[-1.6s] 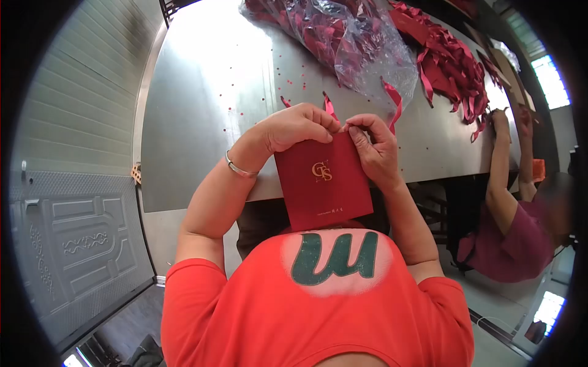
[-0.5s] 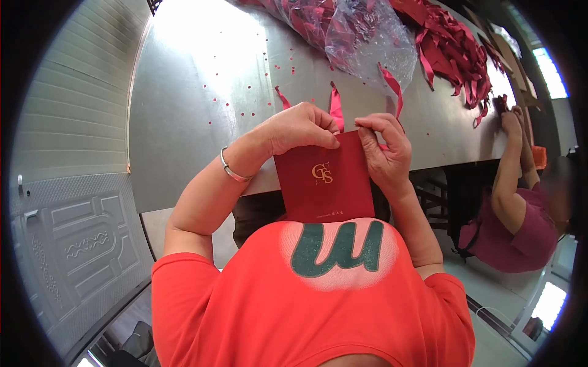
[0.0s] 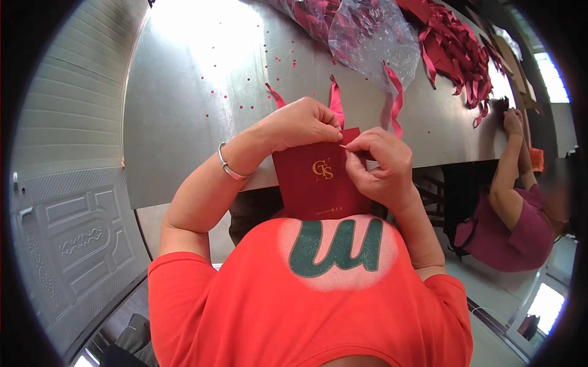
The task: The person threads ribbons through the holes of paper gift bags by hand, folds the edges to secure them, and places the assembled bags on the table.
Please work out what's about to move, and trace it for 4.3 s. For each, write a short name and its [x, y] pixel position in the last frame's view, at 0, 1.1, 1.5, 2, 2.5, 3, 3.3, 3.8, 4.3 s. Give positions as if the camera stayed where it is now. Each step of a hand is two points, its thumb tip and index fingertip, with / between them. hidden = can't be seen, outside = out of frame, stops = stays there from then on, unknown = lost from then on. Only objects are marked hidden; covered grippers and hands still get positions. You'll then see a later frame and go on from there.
red satin ribbon: [397, 110] [383, 115] [378, 161] [374, 152] [378, 165] [390, 89] [360, 134] [365, 131] [368, 134]
left hand: [337, 136]/[331, 143] [332, 141]/[339, 145] [331, 148]/[333, 139] [335, 150]/[337, 144] [338, 160]/[340, 149] [332, 149]/[335, 145] [332, 146]/[333, 138] [329, 146]/[335, 133] [331, 145]/[338, 132]
right hand: [357, 149]/[356, 146] [347, 145]/[349, 141] [351, 130]/[349, 133] [348, 142]/[353, 147] [345, 156]/[354, 152] [345, 136]/[348, 137] [348, 91]/[347, 95] [347, 80]/[346, 83] [346, 90]/[355, 92]

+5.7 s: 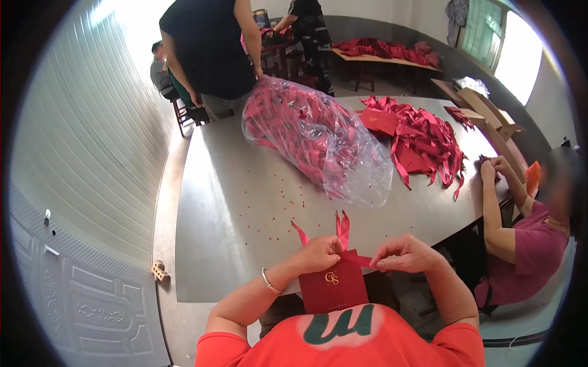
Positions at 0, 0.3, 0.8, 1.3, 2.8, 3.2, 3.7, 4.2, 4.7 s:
red satin ribbon: [366, 262] [366, 259] [359, 223] [322, 236] [342, 253] [341, 231] [342, 232] [349, 232] [343, 234]
left hand: [336, 258]/[339, 252] [337, 256]/[338, 253] [336, 255]/[337, 253] [343, 252]/[349, 240] [308, 260]/[315, 261] [309, 267]/[315, 266] [310, 274]/[313, 274] [314, 271]/[323, 269] [314, 270]/[325, 265]
right hand: [380, 265]/[373, 263] [368, 259]/[359, 253] [354, 238]/[351, 237] [328, 243]/[324, 244] [335, 250]/[331, 247] [327, 260]/[325, 257] [327, 267]/[327, 264] [336, 264]/[335, 262] [335, 255]/[333, 255]

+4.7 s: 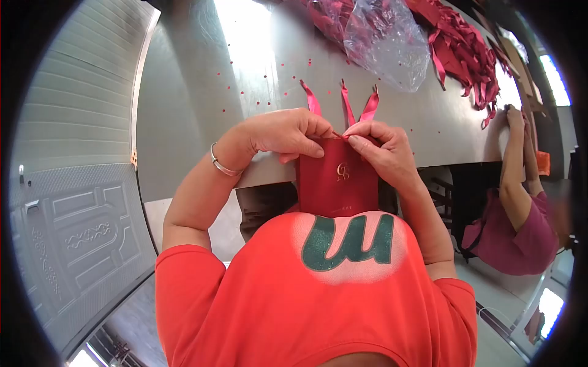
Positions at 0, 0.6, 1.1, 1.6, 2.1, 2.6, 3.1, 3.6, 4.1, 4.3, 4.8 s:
red paper gift bag with gold logo: [339, 177] [338, 177] [337, 175] [337, 175] [337, 176] [334, 178] [336, 182] [352, 174] [356, 174] stops
red satin ribbon: [368, 112] [366, 112] [369, 109] [362, 124] [362, 123] [364, 118] [367, 113] [355, 171] [357, 179] [357, 182] [359, 170]
left hand: [320, 155]/[335, 151] [323, 152]/[337, 150] [320, 148]/[332, 149] [323, 147]/[328, 150] [327, 145]/[329, 149] [323, 144]/[333, 148] [322, 145]/[336, 150] [331, 147]/[333, 145] [329, 155]/[335, 151] [332, 160]/[346, 158] [328, 166]/[333, 160]
right hand: [352, 139]/[348, 138] [352, 131]/[350, 132] [352, 129]/[351, 132] [366, 131]/[357, 126] [346, 154]/[347, 150] [347, 150]/[345, 150] [334, 148]/[340, 143] [345, 138]/[337, 132] [347, 145]/[335, 135] [342, 144]/[333, 134] [338, 124]/[340, 118]

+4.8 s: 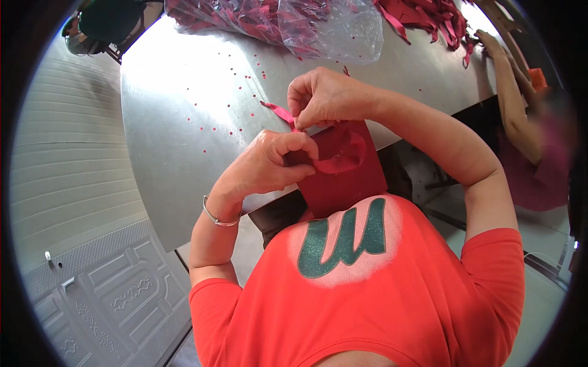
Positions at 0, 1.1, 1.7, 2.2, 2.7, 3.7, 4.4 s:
red paper gift bag with gold logo: [340, 170] [336, 168] [332, 170] [331, 165] [335, 167] [343, 171] [154, 51]
red satin ribbon: [340, 164] [325, 143] [318, 146] [319, 141] [324, 139] [332, 140] [169, 22]
left hand: [309, 171]/[310, 164] [299, 163]/[304, 142] [298, 155]/[305, 146] [295, 149]/[309, 144] [302, 146]/[309, 145] [283, 117]/[282, 126] [142, 113]/[144, 118]
right hand: [303, 127]/[303, 119] [315, 68]/[311, 60] [288, 110]/[308, 106] [286, 102]/[295, 102] [343, 80]/[353, 82] [356, 126]/[359, 123] [184, 33]/[187, 37]

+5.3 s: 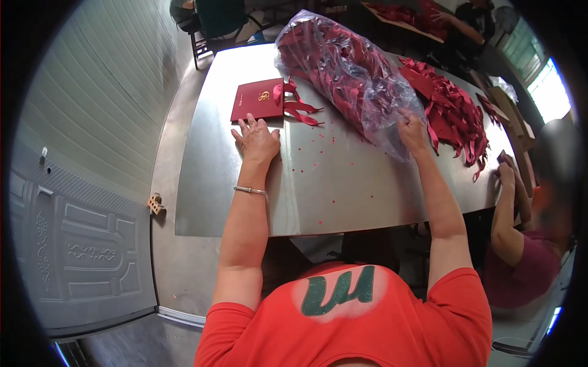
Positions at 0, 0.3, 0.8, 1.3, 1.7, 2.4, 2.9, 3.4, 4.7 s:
red paper gift bag with folded bottom: hidden hidden hidden hidden [417, 77] [416, 79] [421, 86] [417, 85] [343, 169]
left hand: [275, 132]/[259, 122] [274, 131]/[252, 122] [279, 133]/[266, 121] [290, 134]/[283, 121] [291, 134]/[286, 122] [291, 134]/[286, 123] [294, 136]/[288, 125] [295, 134]/[291, 121] [319, 159]/[316, 150]
right hand: [398, 119]/[401, 111] [390, 126]/[391, 116] [431, 122]/[437, 121] [423, 97]/[434, 96] [415, 91]/[426, 93] [413, 99]/[413, 88] [423, 101]/[429, 99] [427, 97]/[432, 98] [357, 186]/[358, 167]

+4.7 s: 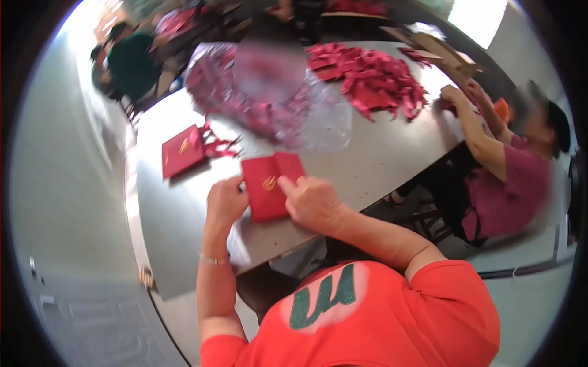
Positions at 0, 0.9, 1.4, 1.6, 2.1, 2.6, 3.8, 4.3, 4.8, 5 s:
red paper gift bag with folded bottom: [274, 186] [273, 210] [276, 213] [277, 216] [278, 226] [284, 242] [294, 243] stops
red satin ribbon: hidden hidden [309, 119] [324, 127] [305, 158] [311, 157] [309, 168] [313, 170] stops
left hand: [249, 186]/[244, 179] [258, 195]/[263, 184] [263, 186]/[266, 184] [266, 189]/[270, 186] [269, 198]/[267, 196] [276, 217]/[292, 205] [290, 214]/[292, 214] stops
right hand: [292, 197]/[286, 179] [312, 113]/[311, 107] [324, 127]/[326, 124] [353, 140]/[347, 139] [335, 143]/[329, 132] [290, 190]/[284, 188] [309, 200]/[302, 198] [303, 208]/[298, 207] [302, 212]/[297, 210] [300, 214]/[297, 211]

